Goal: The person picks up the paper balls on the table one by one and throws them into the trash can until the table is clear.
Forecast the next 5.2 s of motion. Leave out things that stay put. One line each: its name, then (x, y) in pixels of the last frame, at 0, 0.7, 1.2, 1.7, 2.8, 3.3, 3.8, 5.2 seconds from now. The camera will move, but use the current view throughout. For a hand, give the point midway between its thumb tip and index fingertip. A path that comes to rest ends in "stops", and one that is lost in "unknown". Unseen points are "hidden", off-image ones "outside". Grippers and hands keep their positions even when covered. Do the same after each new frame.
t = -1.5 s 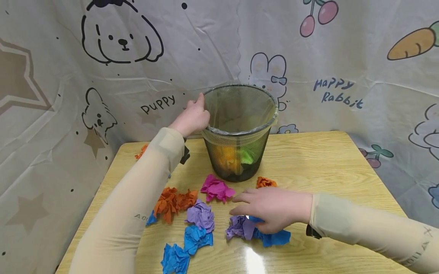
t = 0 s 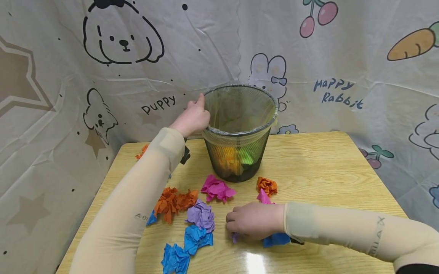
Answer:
purple paper ball: (235, 237) (238, 204) (242, 184) (246, 149) (245, 99) (240, 103) (237, 108) (222, 156)
right hand: (229, 231) (235, 203) (239, 182) (240, 151) (235, 104) (230, 107) (229, 111) (236, 129)

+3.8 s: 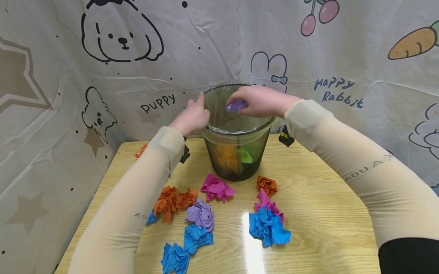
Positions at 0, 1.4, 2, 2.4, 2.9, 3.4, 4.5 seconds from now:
purple paper ball: (237, 107) (222, 156) stops
right hand: (229, 110) (237, 128) (242, 179) (247, 208) (253, 229) (249, 232) (250, 223)

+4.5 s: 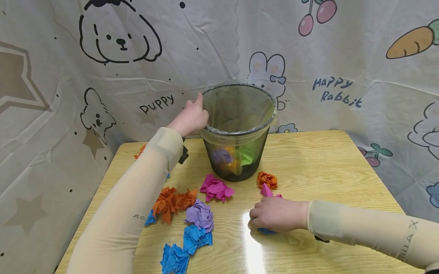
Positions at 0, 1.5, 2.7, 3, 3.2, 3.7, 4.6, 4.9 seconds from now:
blue paper ball: (266, 229) (266, 187) (253, 131) (247, 113) (245, 109) (240, 106) (236, 114) (228, 149)
right hand: (249, 223) (244, 181) (234, 125) (231, 110) (229, 105) (224, 102) (222, 110) (223, 109)

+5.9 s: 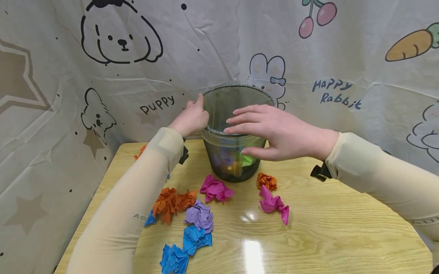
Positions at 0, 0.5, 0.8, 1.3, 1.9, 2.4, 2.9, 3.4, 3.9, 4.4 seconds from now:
pink paper ball: (274, 204) (274, 204) (274, 204) (274, 204) (270, 208) (269, 211) (264, 210) (257, 192) (259, 162) (260, 135)
right hand: (230, 143) (240, 186) (253, 200) (261, 205) (261, 207) (257, 209) (259, 214) (252, 199) (253, 174) (252, 149)

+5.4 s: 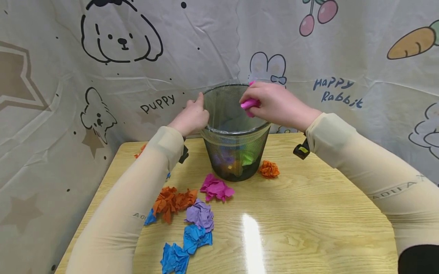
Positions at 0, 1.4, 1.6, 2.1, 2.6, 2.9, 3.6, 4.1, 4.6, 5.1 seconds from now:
pink paper ball: (250, 100) (249, 157) stops
right hand: (238, 109) (228, 106) (236, 98) (271, 90) (274, 126) (268, 147) (257, 164) (257, 170) (260, 170) (261, 169)

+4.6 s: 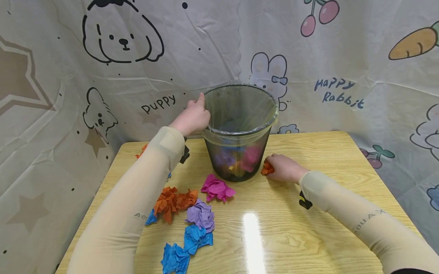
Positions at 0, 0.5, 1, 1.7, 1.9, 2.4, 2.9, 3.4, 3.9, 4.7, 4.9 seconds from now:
orange paper ball: (268, 168) (270, 168) (278, 162) (292, 139) (297, 132) (300, 103) (286, 90) (253, 100) (244, 108) (240, 119) (240, 129)
right hand: (260, 170) (262, 169) (272, 162) (284, 142) (288, 134) (291, 106) (277, 91) (246, 101) (236, 109) (228, 110) (231, 102)

